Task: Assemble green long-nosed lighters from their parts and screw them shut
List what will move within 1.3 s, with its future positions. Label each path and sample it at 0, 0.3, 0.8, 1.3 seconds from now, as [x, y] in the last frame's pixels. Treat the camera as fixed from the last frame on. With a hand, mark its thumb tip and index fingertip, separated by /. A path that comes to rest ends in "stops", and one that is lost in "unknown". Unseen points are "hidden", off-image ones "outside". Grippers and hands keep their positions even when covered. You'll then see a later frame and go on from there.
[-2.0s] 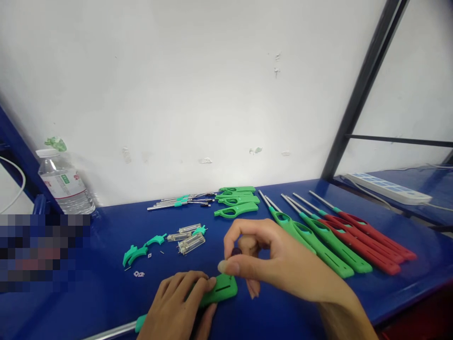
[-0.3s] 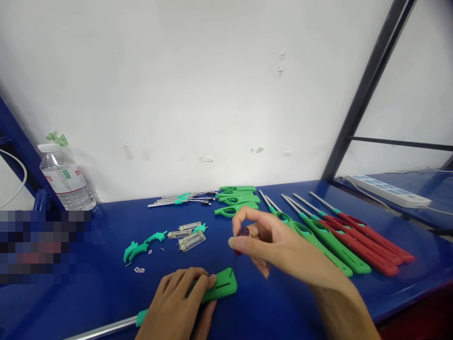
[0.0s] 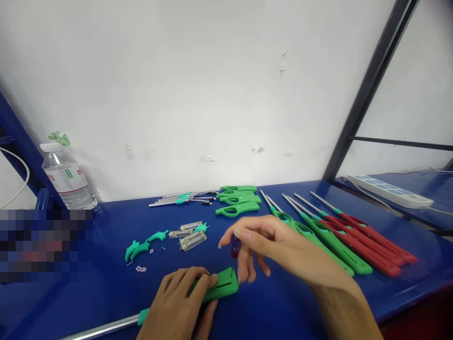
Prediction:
right hand: [229, 229]/[219, 253] [220, 247]/[238, 245] [228, 233]/[219, 241] [222, 243]/[239, 236]

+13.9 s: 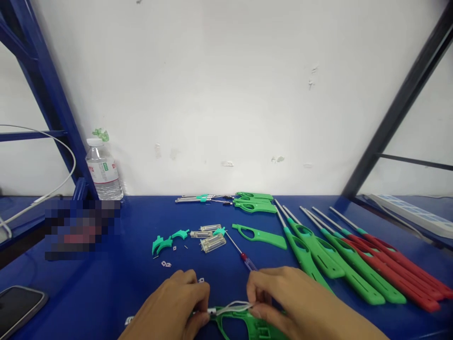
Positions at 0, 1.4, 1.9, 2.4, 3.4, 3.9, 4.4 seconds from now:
green lighter base shell: [259, 326] [260, 329] [259, 331] [257, 320] [254, 311] stops
metal nozzle tube with teal collar and wires: [185, 315] [189, 312] [186, 317] [186, 310] [191, 304] [184, 305] [183, 304]
left hand: [193, 312]/[198, 325] [206, 311]/[208, 336] unknown
right hand: [255, 313]/[253, 314] [257, 313]/[254, 314] [258, 313]/[255, 316] [257, 303]/[242, 284] [265, 319]/[252, 304] [261, 322]/[261, 310] [261, 321]/[261, 313]

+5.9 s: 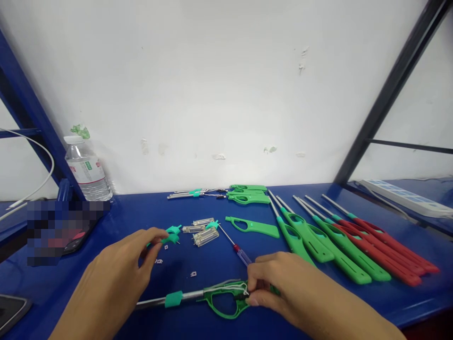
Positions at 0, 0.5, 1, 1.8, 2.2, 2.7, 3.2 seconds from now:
teal plastic trigger: [168, 239] [197, 267] [231, 300] [234, 288] [233, 288] [234, 287] [236, 291]
right hand: [249, 305]/[253, 304] [251, 301]/[254, 303] [249, 308]/[252, 305] [249, 283]/[251, 294] [247, 285]/[249, 295] [248, 287]/[251, 296] [245, 294]/[251, 298]

